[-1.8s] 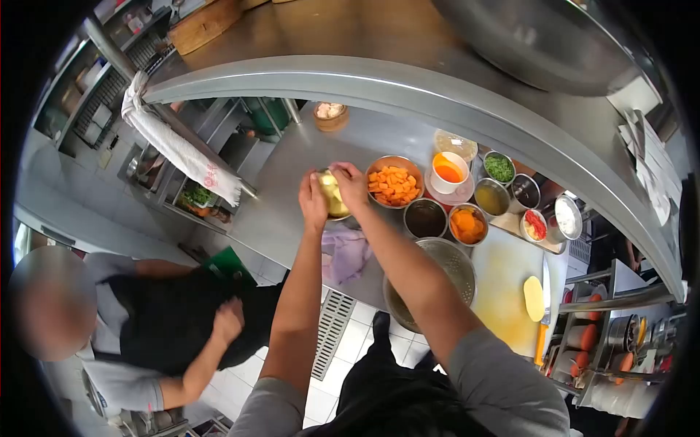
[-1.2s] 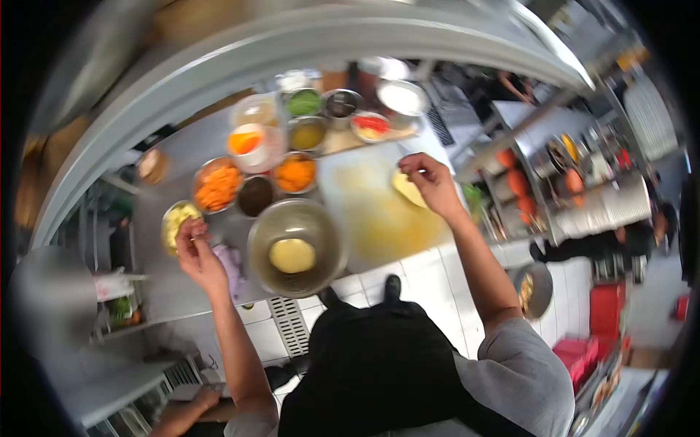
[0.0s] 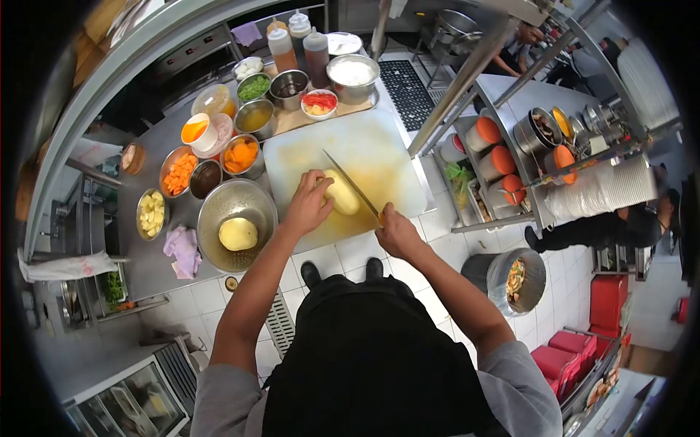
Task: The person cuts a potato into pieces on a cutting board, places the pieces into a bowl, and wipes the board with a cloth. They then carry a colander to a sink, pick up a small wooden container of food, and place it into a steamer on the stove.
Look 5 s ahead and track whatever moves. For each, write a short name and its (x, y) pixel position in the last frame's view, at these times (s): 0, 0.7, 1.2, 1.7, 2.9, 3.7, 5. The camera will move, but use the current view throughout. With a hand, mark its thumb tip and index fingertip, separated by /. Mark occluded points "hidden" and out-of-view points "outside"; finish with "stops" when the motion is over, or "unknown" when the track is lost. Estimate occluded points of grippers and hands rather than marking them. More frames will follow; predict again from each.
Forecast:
chef's knife with orange handle: (359, 193) (353, 191) (345, 177) (345, 186) (331, 182) (331, 188) (399, 235)
left hand: (328, 199)/(330, 180) (335, 199)/(337, 180) (334, 201)/(333, 184) (333, 200)/(332, 181) (328, 201)/(325, 187) (328, 204)/(325, 192) (351, 170)/(353, 171)
right hand: (379, 223)/(387, 213) (371, 218)/(375, 213) (360, 201)/(366, 194) (361, 214)/(366, 208) (349, 210)/(354, 204) (348, 219)/(353, 213) (405, 254)/(408, 255)

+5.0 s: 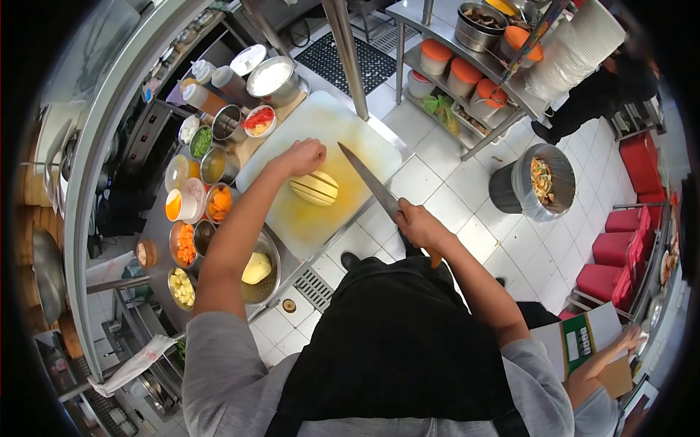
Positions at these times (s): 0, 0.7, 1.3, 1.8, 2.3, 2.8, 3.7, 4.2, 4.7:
chef's knife with orange handle: (385, 199) (356, 182) (328, 180) (325, 174) (326, 183) (318, 188) (317, 190) (315, 198) (313, 179)
peeled potato half: (314, 188) (318, 189) (324, 188) (322, 188) (317, 189) (316, 193) (315, 193) (313, 197) (308, 201)
left hand: (315, 163)/(317, 162) (330, 199)/(311, 181) (325, 198)/(311, 183) (321, 200)/(308, 186) (316, 209)/(303, 194) (313, 218)/(300, 202) (312, 218)/(299, 205) (306, 224)/(295, 215) (300, 225)/(283, 211)
right hand: (397, 215)/(402, 214) (373, 204)/(376, 197) (343, 195)/(345, 187) (337, 190)/(340, 181) (339, 202)/(342, 194) (327, 206)/(331, 197) (326, 211)/(330, 201) (322, 221)/(325, 209) (318, 198)/(322, 188)

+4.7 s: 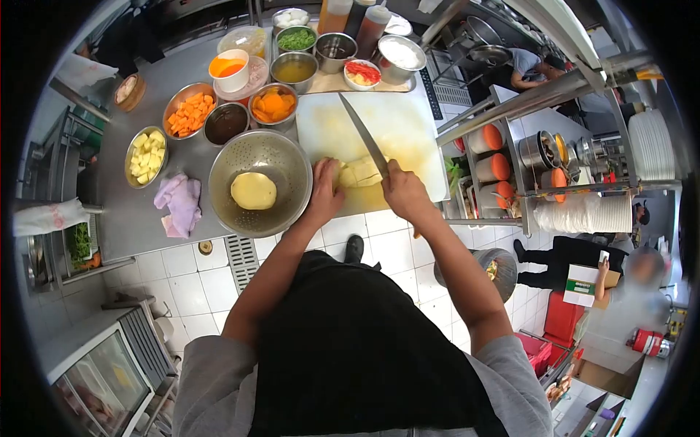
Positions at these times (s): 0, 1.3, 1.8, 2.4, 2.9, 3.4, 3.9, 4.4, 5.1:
chef's knife with orange handle: (377, 157) (406, 139) stops
peeled potato half: (361, 172) (381, 215) (306, 210) (133, 160) hidden hidden hidden hidden hidden
small potato wedge: hidden (350, 177) (350, 177) hidden hidden hidden hidden (323, 253) hidden
left hand: (338, 186)/(336, 162) (374, 208)/(389, 201) (288, 195)/(313, 180) (120, 155)/(133, 145) (100, 204)/(99, 199) (152, 265)/(157, 257) (333, 223)/(352, 228) (327, 266)/(329, 253) (253, 202)/(265, 167)
right hand: (386, 178)/(393, 173) (382, 226)/(377, 204) (306, 231)/(290, 202) (132, 176)/(118, 156) (151, 135)/(143, 119) (359, 157)/(359, 135) (342, 195)/(342, 186) (358, 224)/(356, 213) (419, 175)/(426, 156)

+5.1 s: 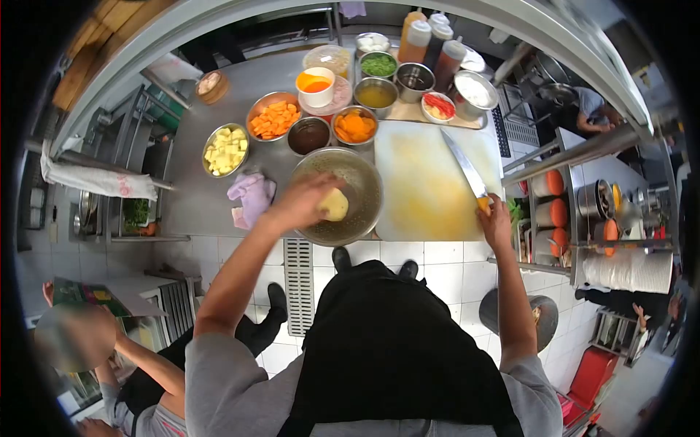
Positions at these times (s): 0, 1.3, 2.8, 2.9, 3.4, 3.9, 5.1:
chef's knife with orange handle: (471, 177) (462, 206) (469, 232) (469, 234) (461, 228) (472, 241) (450, 204)
whole peeled potato: (332, 204) (453, 201) (450, 192) (450, 192) (448, 192) (448, 195) (447, 201)
left hand: (325, 212)/(341, 183) (456, 216)/(456, 192) (461, 208)/(461, 179) (460, 209)/(460, 180) (459, 208)/(460, 178) (444, 203)/(465, 185) (447, 215)/(452, 191)
right hand: (481, 213)/(489, 195) (472, 230)/(478, 228) (480, 275)/(487, 265) (480, 274)/(486, 266) (471, 265)/(474, 262) (482, 268)/(485, 262) (465, 242)/(470, 236)

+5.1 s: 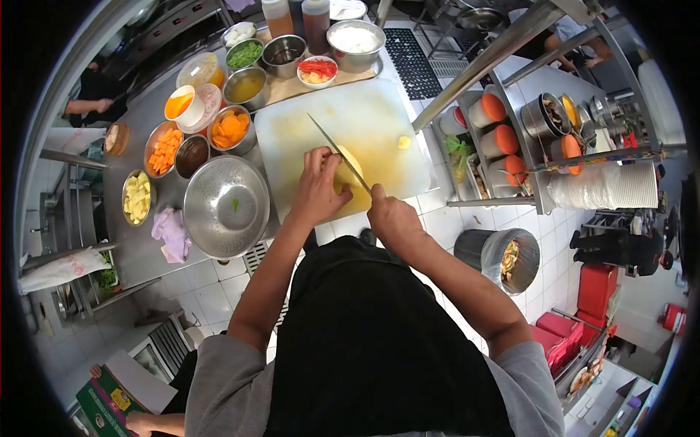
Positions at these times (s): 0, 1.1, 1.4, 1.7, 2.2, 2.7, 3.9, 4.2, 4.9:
chef's knife with orange handle: (353, 170) (348, 174) (347, 167) (348, 172) (360, 179) (362, 184) (335, 159) (333, 161) (329, 161)
whole peeled potato: (346, 169) (342, 164) (342, 164) (350, 172) (348, 156) (336, 161) (330, 174) (330, 178) (329, 172)
left hand: (345, 187)/(340, 159) (376, 95)/(381, 71) (364, 88)/(372, 78) (362, 162)/(360, 158) (362, 136)/(354, 135) (346, 174)/(341, 149) (327, 186)/(325, 159) (325, 188)/(323, 162) (322, 189)/(319, 162)
right hand: (375, 209)/(380, 200) (363, 206)/(369, 200) (363, 198)/(367, 193) (359, 197)/(364, 191) (374, 200)/(378, 195) (376, 208)/(381, 203) (354, 187)/(358, 183) (350, 194)/(358, 184) (346, 191)/(353, 186)

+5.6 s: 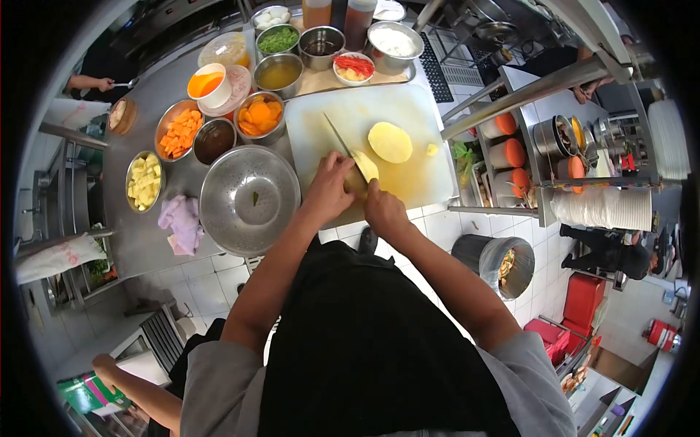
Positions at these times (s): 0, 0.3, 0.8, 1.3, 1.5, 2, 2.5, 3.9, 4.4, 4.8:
chef's knife with orange handle: (354, 161) (357, 160) (352, 167) (352, 167) (349, 173) (344, 168) (407, 188) (384, 189) (388, 184) (377, 186)
left hand: (352, 191)/(353, 163) (350, 190)/(347, 165) (350, 191)/(349, 166) (345, 194)/(344, 172) (347, 194)/(345, 171) (344, 190)/(344, 173) (337, 188)/(372, 163) (364, 189)/(352, 157) (369, 190)/(352, 157) (362, 193)/(348, 159)
right hand: (368, 199)/(375, 193) (370, 196)/(377, 188) (368, 206)/(374, 200) (366, 204)/(373, 197) (364, 211)/(370, 203) (362, 201)/(368, 195) (418, 223)/(425, 218) (401, 222)/(403, 208) (407, 218)/(408, 207) (399, 223)/(401, 212)

